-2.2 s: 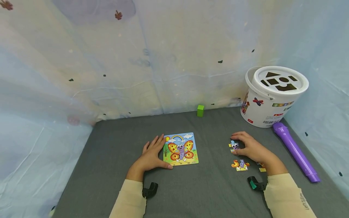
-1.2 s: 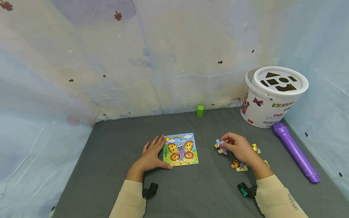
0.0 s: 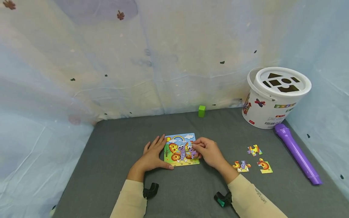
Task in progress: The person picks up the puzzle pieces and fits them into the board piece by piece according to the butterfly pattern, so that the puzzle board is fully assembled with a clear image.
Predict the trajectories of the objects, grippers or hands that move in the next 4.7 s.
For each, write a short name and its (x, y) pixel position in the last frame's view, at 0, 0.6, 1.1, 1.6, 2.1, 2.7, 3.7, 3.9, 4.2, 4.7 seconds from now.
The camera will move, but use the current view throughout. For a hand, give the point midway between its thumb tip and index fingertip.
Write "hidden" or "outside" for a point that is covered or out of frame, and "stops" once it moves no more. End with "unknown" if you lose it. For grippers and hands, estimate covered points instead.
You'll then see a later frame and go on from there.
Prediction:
blue and purple puzzle piece: (190, 151) (183, 150) (181, 147) stops
right hand: (190, 146) (181, 146) (178, 153) (177, 154) (180, 150) (212, 141) (241, 151) (235, 161) (236, 166) (235, 164)

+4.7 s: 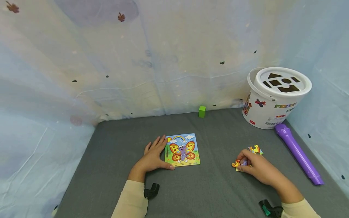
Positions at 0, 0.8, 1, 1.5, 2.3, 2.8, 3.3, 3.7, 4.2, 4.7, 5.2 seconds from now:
orange and purple puzzle piece: (240, 164) (227, 160) (221, 158) (201, 157) (181, 158) stops
right hand: (235, 165) (221, 159) (215, 157) (197, 156) (179, 156) (179, 157) (179, 166) (179, 166) (185, 162) (207, 154) (238, 138)

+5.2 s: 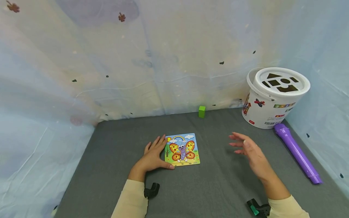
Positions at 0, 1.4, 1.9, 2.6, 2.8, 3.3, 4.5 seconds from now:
yellow and purple puzzle piece: hidden (254, 150) (255, 149) (236, 155) (225, 158) (207, 155) (191, 148)
right hand: (238, 137) (252, 146) (253, 148) (236, 149) (226, 153) (209, 153) (191, 150)

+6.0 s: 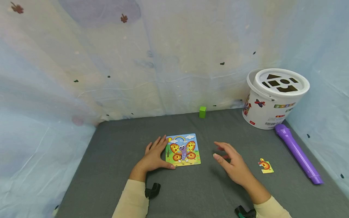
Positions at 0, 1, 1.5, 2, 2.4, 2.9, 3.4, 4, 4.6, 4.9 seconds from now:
orange and green corner puzzle piece: (266, 166) (266, 166) (266, 165) (265, 165) (246, 167) (222, 171) (205, 164) (192, 156) stops
right hand: (213, 149) (276, 146) (260, 162) (265, 166) (247, 165) (223, 170) (205, 162) (193, 154) (193, 155) (189, 163)

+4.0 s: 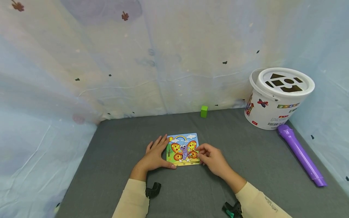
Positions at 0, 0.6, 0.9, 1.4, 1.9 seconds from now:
right hand: (194, 154) (194, 155) (190, 163) (190, 167) (189, 168)

